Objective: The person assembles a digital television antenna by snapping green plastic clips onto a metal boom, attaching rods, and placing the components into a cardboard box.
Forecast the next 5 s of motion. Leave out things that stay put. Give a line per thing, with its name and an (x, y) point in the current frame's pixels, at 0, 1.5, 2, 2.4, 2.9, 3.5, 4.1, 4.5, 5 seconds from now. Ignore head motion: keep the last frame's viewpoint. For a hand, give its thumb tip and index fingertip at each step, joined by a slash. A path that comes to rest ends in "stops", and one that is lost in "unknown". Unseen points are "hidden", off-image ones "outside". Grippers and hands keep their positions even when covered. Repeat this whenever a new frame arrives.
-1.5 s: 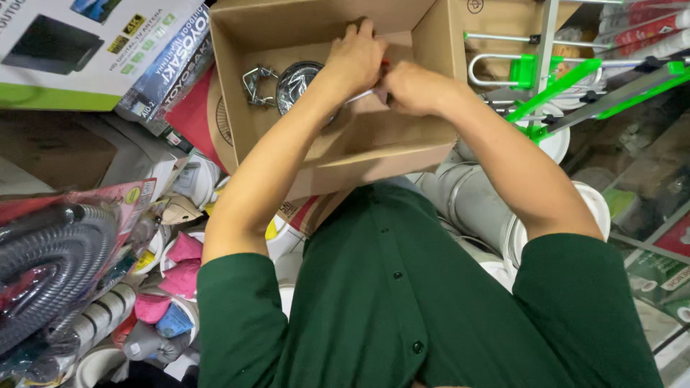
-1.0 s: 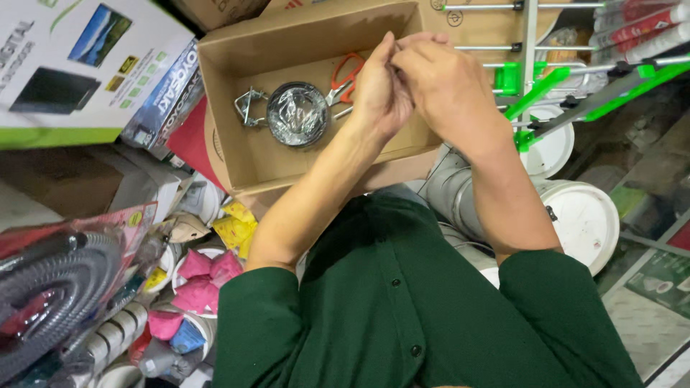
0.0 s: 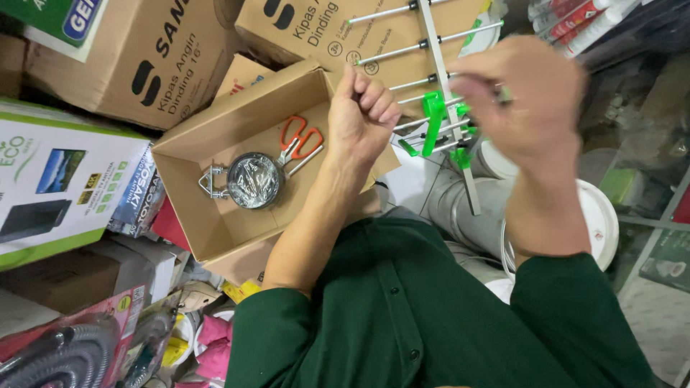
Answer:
silver TV antenna with green clips: (442, 77) (431, 87) (429, 87) (429, 87) (430, 84) (431, 82) (460, 56) (469, 49) (443, 69)
small green end cap: hidden hidden hidden hidden hidden hidden outside outside (422, 5)
small green end cap: hidden hidden hidden hidden hidden hidden (421, 2) outside (424, 9)
left hand: (344, 64)/(358, 89) (432, 19)/(434, 16) (430, 18)/(430, 16) (427, 21)/(428, 18) (427, 19)/(429, 16) (427, 17)/(428, 16) outside outside outside
right hand: (451, 85)/(462, 69) outside outside outside outside (475, 15)/outside outside outside outside

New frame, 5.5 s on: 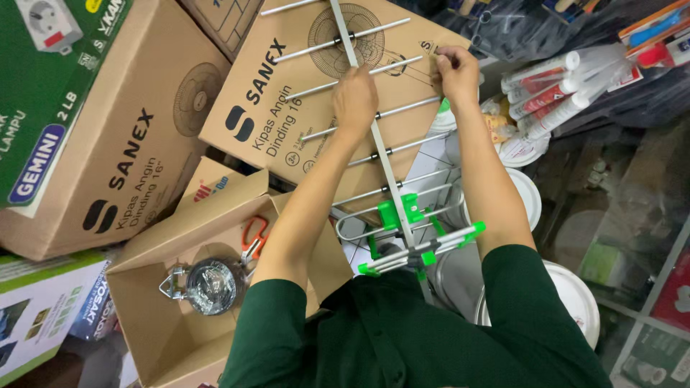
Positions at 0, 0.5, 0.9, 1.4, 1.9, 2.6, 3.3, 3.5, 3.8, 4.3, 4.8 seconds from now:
silver TV antenna with green clips: (392, 186) (388, 188) (387, 187) (387, 185) (388, 183) (401, 211) (400, 206) (400, 206) (400, 206) (401, 196) (397, 192)
small green end cap: (436, 56) (418, 57) (417, 57) (417, 57) (416, 52) (421, 61) (426, 70) stops
small green end cap: hidden hidden hidden hidden hidden (377, 90) hidden hidden hidden hidden (286, 103)
left hand: (369, 78)/(367, 71) (367, 78)/(368, 75) (363, 74)/(363, 74) (364, 73)/(364, 73) (375, 61)/(371, 60) (363, 65)/(388, 63) (372, 83)/(382, 89) (375, 83)/(386, 89) (385, 93)/(387, 90) (313, 88)/(314, 90) (282, 103)/(283, 101)
right hand: (437, 51)/(435, 48) (422, 56)/(423, 51) (419, 57)/(420, 52) (422, 62)/(420, 55) (417, 66)/(423, 39) (382, 116)/(376, 103) (379, 121)/(372, 112) (382, 119)/(377, 110) (388, 114)/(379, 105) (391, 92)/(389, 90) (378, 97)/(372, 98)

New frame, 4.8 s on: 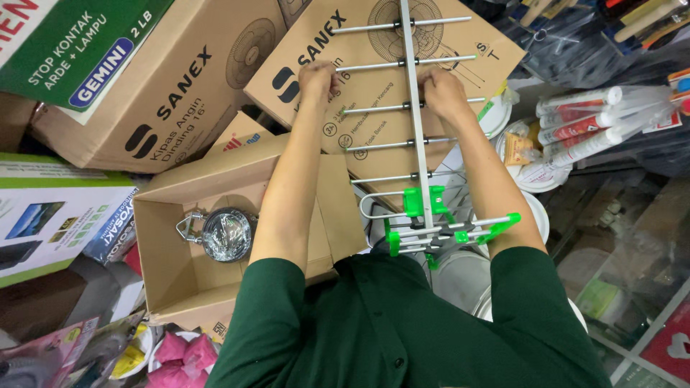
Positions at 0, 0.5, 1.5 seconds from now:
right hand: (428, 79)/(421, 81) (405, 87)/(412, 90) (403, 88)/(410, 94)

